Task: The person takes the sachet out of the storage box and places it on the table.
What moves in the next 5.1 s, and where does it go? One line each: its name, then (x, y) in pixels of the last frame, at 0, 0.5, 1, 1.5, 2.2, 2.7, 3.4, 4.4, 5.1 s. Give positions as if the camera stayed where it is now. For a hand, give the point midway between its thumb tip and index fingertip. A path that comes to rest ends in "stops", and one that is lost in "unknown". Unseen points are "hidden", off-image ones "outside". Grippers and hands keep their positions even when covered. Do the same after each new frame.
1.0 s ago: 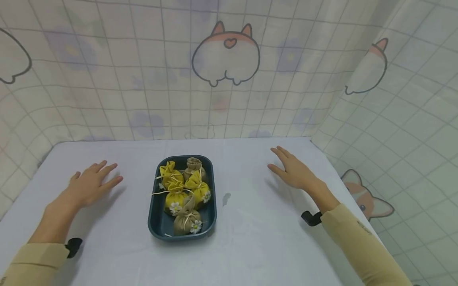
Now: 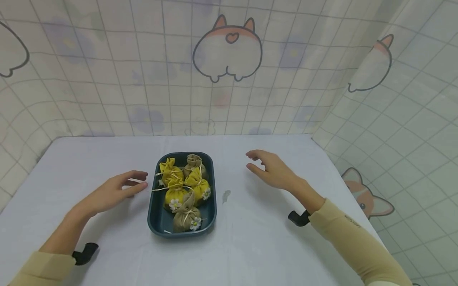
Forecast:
brown burlap sachet with daisy: (187, 218) (187, 218) (187, 218) (187, 218) (185, 219) (186, 219) (185, 220) (206, 194) (235, 171)
left hand: (151, 178) (157, 186) stops
right hand: (246, 160) (233, 168) (217, 184) (198, 197) (186, 206) (188, 211) (187, 212) (211, 181) (240, 161)

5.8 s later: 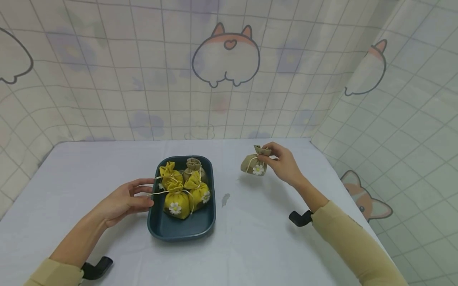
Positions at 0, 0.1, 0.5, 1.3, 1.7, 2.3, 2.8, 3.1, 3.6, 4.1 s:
right hand: (257, 154) (259, 154) (262, 154) (263, 153) (262, 148) (247, 149) (225, 166) (213, 171) (201, 178) (196, 181)

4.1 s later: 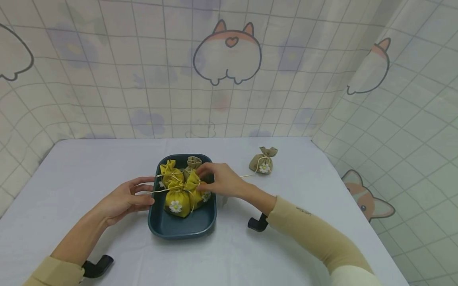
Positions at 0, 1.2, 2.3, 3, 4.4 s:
yellow sachet with daisy: (197, 191) (196, 194) (205, 178) (235, 172) (270, 175)
right hand: (197, 180) (194, 181) (207, 163) (238, 158) (272, 161)

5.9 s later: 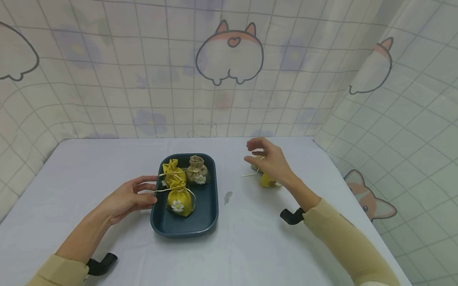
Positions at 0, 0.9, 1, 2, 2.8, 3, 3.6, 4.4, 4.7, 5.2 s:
brown burlap sachet with daisy: (197, 172) (197, 172) (197, 172) (196, 174) (198, 170) (200, 167) (204, 161) (230, 162) (238, 164) (248, 166)
right hand: (245, 151) (207, 163) (204, 163) (197, 165) (200, 158) (202, 155) (209, 148) (234, 149) (242, 152) (251, 154)

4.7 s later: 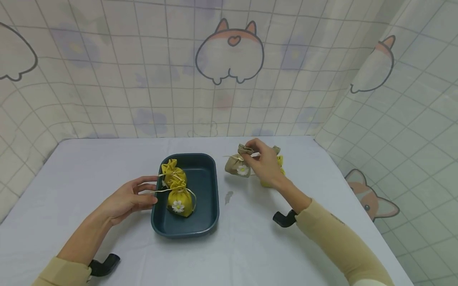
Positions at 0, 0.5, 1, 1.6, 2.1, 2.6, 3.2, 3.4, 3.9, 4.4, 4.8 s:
brown burlap sachet with daisy: (239, 164) (248, 166) (250, 170) stops
yellow sachet with daisy: (180, 200) (180, 200) (180, 200) (180, 200) (180, 200) (180, 200) (180, 200) (180, 201) (178, 203) (183, 200) (188, 193)
right hand: (242, 151) (251, 154) (253, 156) (246, 148) (224, 158) (201, 175) (186, 186) (183, 187) (181, 191) (183, 188) (189, 180)

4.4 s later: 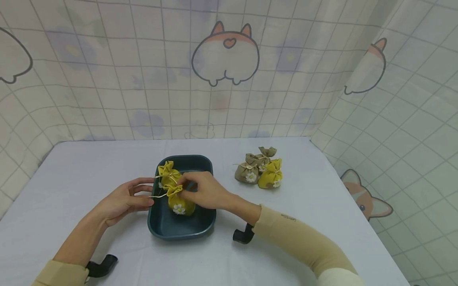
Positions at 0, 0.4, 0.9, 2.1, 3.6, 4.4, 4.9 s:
yellow sachet with daisy: (180, 202) (185, 194) (197, 185) (246, 183) (255, 183) stops
right hand: (180, 189) (186, 181) (200, 172) (250, 171) (238, 162) (192, 173) (178, 173)

